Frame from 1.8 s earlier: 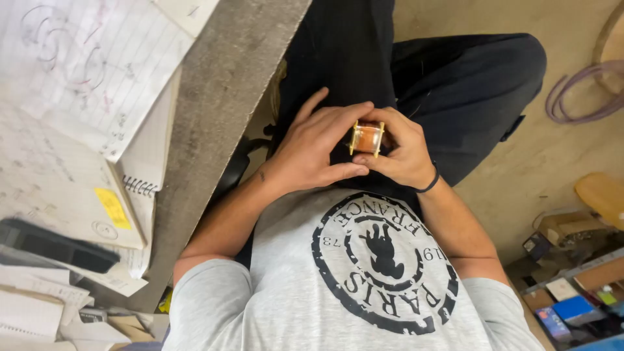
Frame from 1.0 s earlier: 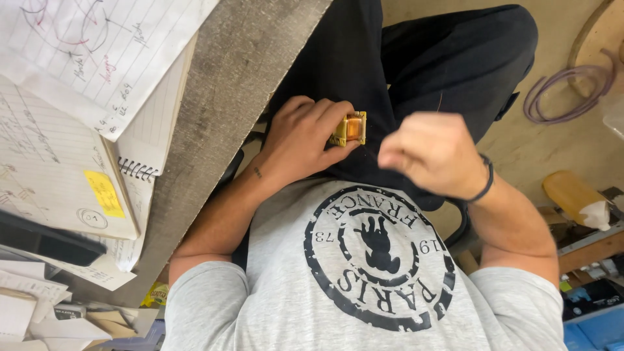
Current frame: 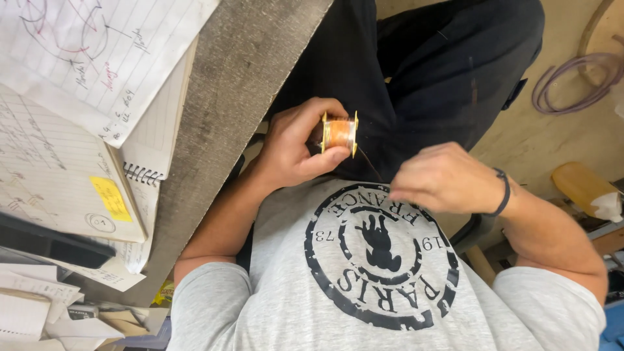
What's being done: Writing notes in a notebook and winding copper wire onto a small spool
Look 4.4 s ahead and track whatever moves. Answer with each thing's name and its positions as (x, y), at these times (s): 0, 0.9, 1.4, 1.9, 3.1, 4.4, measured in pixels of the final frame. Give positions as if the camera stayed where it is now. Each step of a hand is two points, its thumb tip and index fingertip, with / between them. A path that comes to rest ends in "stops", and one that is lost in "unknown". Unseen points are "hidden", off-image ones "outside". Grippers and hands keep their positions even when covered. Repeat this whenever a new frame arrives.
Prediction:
small yellow spool wound with copper wire: (339, 134) (353, 165) (356, 146) (360, 173) (357, 171) (353, 148)
thin copper wire strand: (371, 166) (394, 123) (389, 178) hidden (387, 114) hidden
left hand: (348, 147)/(343, 117) (363, 185)/(362, 144) (368, 166)/(361, 126) (366, 193)/(367, 155) (364, 189)/(359, 161) (364, 169)/(359, 133)
right hand: (390, 198)/(401, 190) (421, 100)/(425, 101) (394, 196)/(402, 197) (395, 145)/(364, 129) (432, 102)/(420, 90) (399, 218)/(391, 224)

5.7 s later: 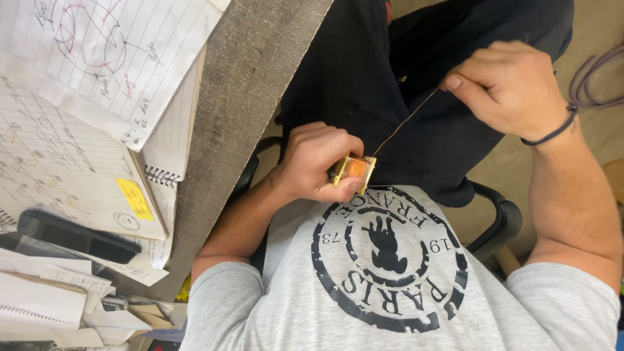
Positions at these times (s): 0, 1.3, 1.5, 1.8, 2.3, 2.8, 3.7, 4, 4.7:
small yellow spool wound with copper wire: (355, 171) (363, 172) (350, 152) (359, 174) (340, 153) (356, 177) (357, 180) (351, 155) (353, 150)
thin copper wire strand: (408, 118) (386, 159) (383, 155) (377, 148) hidden hidden hidden (426, 136) hidden
left hand: (362, 176)/(357, 158) (377, 197)/(362, 153) (364, 185)/(354, 131) (366, 186)/(360, 155) (345, 158)/(342, 138) (364, 185)/(358, 161) (366, 195)/(365, 165) (361, 174)/(357, 135) (365, 172)/(356, 133)
right hand: (450, 75)/(455, 88) (389, 159)/(390, 156) (376, 203)/(390, 199) (416, 96)/(413, 46) (400, 226)/(404, 223) (398, 176)/(367, 151) (378, 166)/(362, 156) (393, 228)/(390, 228) (384, 219)/(389, 212)

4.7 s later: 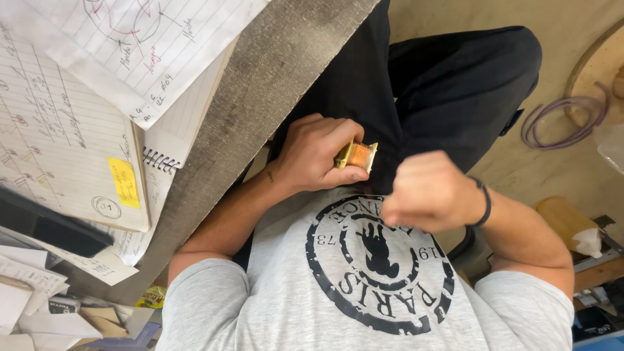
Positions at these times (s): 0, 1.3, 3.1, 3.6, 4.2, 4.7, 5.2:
small yellow spool wound with copper wire: (359, 156) (349, 184) (333, 180) (346, 189) (338, 196) (350, 148) (354, 148)
left hand: (370, 178)/(361, 140) (358, 182)/(353, 172) (346, 184)/(355, 176) (354, 193)/(368, 180) (349, 191)/(361, 176) (359, 148)/(365, 115) (359, 169)/(367, 114)
right hand: (382, 225)/(385, 219) (407, 142)/(399, 92) (460, 116)/(481, 87) (426, 217)/(425, 209) (426, 221)/(427, 220) (349, 187)/(385, 134) (347, 167)/(359, 133)

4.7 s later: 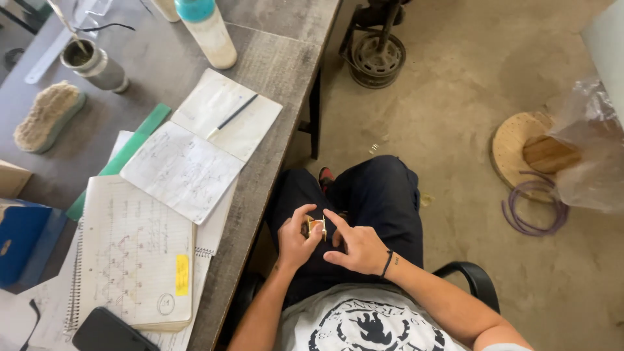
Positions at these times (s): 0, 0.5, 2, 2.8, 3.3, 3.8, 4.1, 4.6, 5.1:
small yellow spool wound with copper wire: (316, 228) (319, 228) (330, 263) (305, 249) (322, 259) (329, 263) (330, 253) (331, 263) (310, 253)
thin copper wire strand: hidden hidden hidden (345, 229) (341, 258) hidden hidden hidden hidden
left hand: (321, 226)/(314, 205) (323, 232)/(313, 203) (334, 273)/(331, 249) (305, 255)/(302, 239) (325, 267)/(319, 247) (333, 270)/(328, 251) (335, 264)/(329, 240) (337, 273)/(334, 247) (317, 262)/(314, 238)
right hand: (326, 252)/(328, 209) (325, 248)/(321, 223) (343, 247)/(331, 252) (358, 210)/(366, 216) (346, 249)/(355, 254) (353, 216)/(345, 205) (346, 252)/(355, 257) (354, 241)/(340, 223) (361, 253)/(361, 250)

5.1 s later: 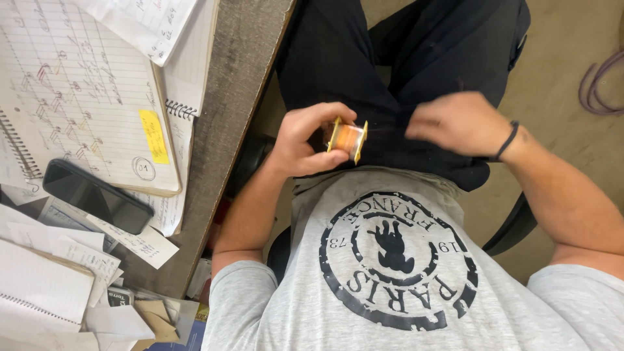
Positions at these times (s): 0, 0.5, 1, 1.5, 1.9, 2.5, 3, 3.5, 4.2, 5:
small yellow spool wound with copper wire: (347, 139) (364, 151) (354, 165) (342, 132) (357, 169) (347, 158) (352, 133) (361, 161) (361, 167) (358, 169)
thin copper wire strand: hidden (384, 132) (371, 143) (373, 168) (379, 144) (387, 112) (378, 176) hidden hidden (403, 95)
left hand: (355, 155)/(357, 114) (371, 167)/(370, 126) (358, 179)/(361, 142) (350, 157)/(341, 109) (358, 178)/(362, 129) (348, 173)/(348, 116) (358, 153)/(354, 101) (366, 172)/(370, 129) (365, 177)/(371, 125) (356, 181)/(369, 136)
right hand: (413, 134)/(413, 128) (387, 134)/(395, 144) (414, 97)/(415, 62) (395, 187)/(397, 187) (400, 138)/(378, 122) (418, 93)/(419, 87) (393, 190)/(397, 193) (388, 145)/(369, 124) (387, 137)/(365, 113) (444, 38)/(448, 41)

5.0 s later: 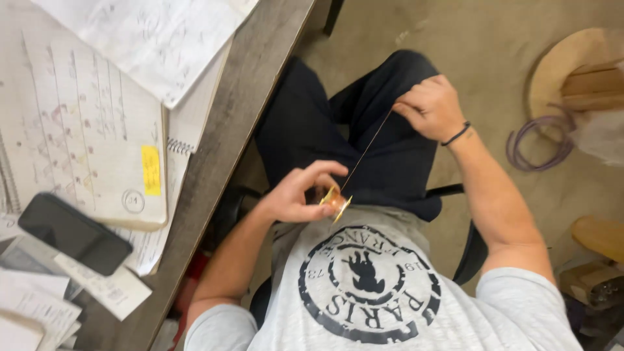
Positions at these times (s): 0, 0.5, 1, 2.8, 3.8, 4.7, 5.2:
small yellow spool wound with copper wire: (335, 203) (291, 247) (268, 250) (313, 189) (355, 196) (357, 204) (355, 208)
thin copper wire strand: (368, 148) (385, 161) (361, 161) (334, 130) (390, 160) (373, 162) hidden
left hand: (334, 212)/(342, 175) (289, 255)/(298, 235) (270, 247)/(277, 231) (315, 198)/(313, 171) (355, 201)/(357, 174) (360, 209)/(363, 184) (357, 214)/(362, 192)
right hand: (393, 106)/(397, 108) (483, 42)/(487, 45) (552, 111)/(548, 109) unknown

